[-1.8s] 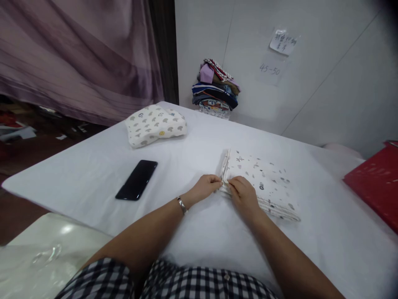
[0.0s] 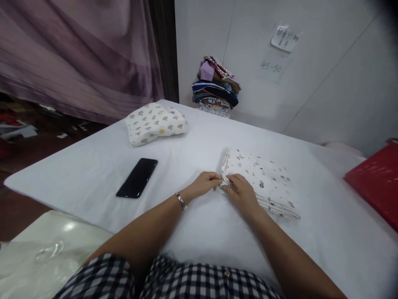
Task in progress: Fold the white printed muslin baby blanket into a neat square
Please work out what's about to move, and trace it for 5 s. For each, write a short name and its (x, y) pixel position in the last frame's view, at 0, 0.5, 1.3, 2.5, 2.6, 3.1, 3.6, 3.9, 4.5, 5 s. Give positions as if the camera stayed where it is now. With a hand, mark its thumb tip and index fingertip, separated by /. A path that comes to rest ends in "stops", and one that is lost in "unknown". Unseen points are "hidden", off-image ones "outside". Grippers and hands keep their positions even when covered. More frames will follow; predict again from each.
left hand: (221, 182)/(222, 184) (224, 189)/(223, 185) (222, 187)/(217, 190) (220, 187)/(221, 183) (219, 187)/(220, 184) stops
right hand: (225, 186)/(224, 179) (229, 183)/(226, 179) (227, 187)/(224, 180) (228, 185)/(225, 181) (228, 185)/(226, 182) (226, 187)/(222, 185) (239, 189)/(233, 184) (278, 203)/(272, 200) (272, 202)/(267, 197) (272, 199)/(267, 198)

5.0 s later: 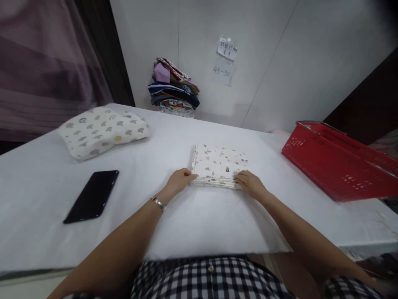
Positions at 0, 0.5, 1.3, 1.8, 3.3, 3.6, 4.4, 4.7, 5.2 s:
right hand: (237, 179)/(234, 180) (237, 181)/(235, 181) (240, 181)/(237, 182) (240, 182)/(235, 181) (239, 185)/(235, 185) (240, 184)/(235, 181) (237, 186)/(234, 184) (239, 185)/(236, 184) (240, 187)/(235, 185)

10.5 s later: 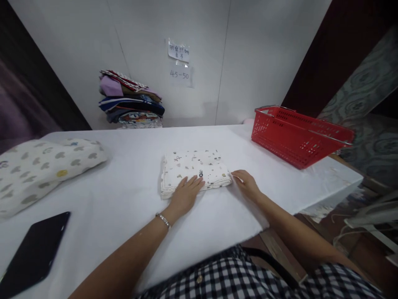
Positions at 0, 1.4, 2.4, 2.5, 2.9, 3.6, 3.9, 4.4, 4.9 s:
white printed muslin baby blanket: (196, 170) (195, 172) (195, 173) (195, 173) (196, 174) (199, 172) (208, 168) (202, 170) (203, 169)
left hand: (192, 191)/(205, 184) (189, 194)/(200, 184) (182, 171)/(177, 162) (180, 172)/(174, 164) (180, 173)/(174, 165) (180, 172)/(172, 165) (186, 177)/(179, 168) (171, 166)/(168, 162) (169, 165)/(170, 162)
right hand: (233, 178)/(228, 177) (229, 183)/(224, 177) (210, 179)/(211, 169) (210, 179)/(211, 169) (217, 168)/(217, 163) (216, 159)/(219, 155) (220, 156)/(225, 152) (203, 154)/(203, 147) (183, 164)/(183, 157)

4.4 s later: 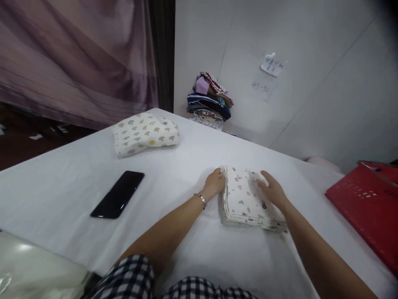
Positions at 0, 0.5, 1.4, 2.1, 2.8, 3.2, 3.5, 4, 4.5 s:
left hand: (223, 176)/(221, 170) (220, 173)/(222, 169) (225, 169)/(227, 168) (222, 166)/(223, 165) (227, 181)/(225, 185) (226, 180)/(221, 184) (230, 174)/(223, 178) (229, 171)/(222, 176) (232, 169)/(226, 162)
right hand: (259, 181)/(260, 172) (233, 179)/(234, 171) (233, 179)/(232, 170) (232, 180)/(231, 171) (230, 186)/(227, 177) (230, 186)/(228, 175) (230, 185)/(229, 172) stops

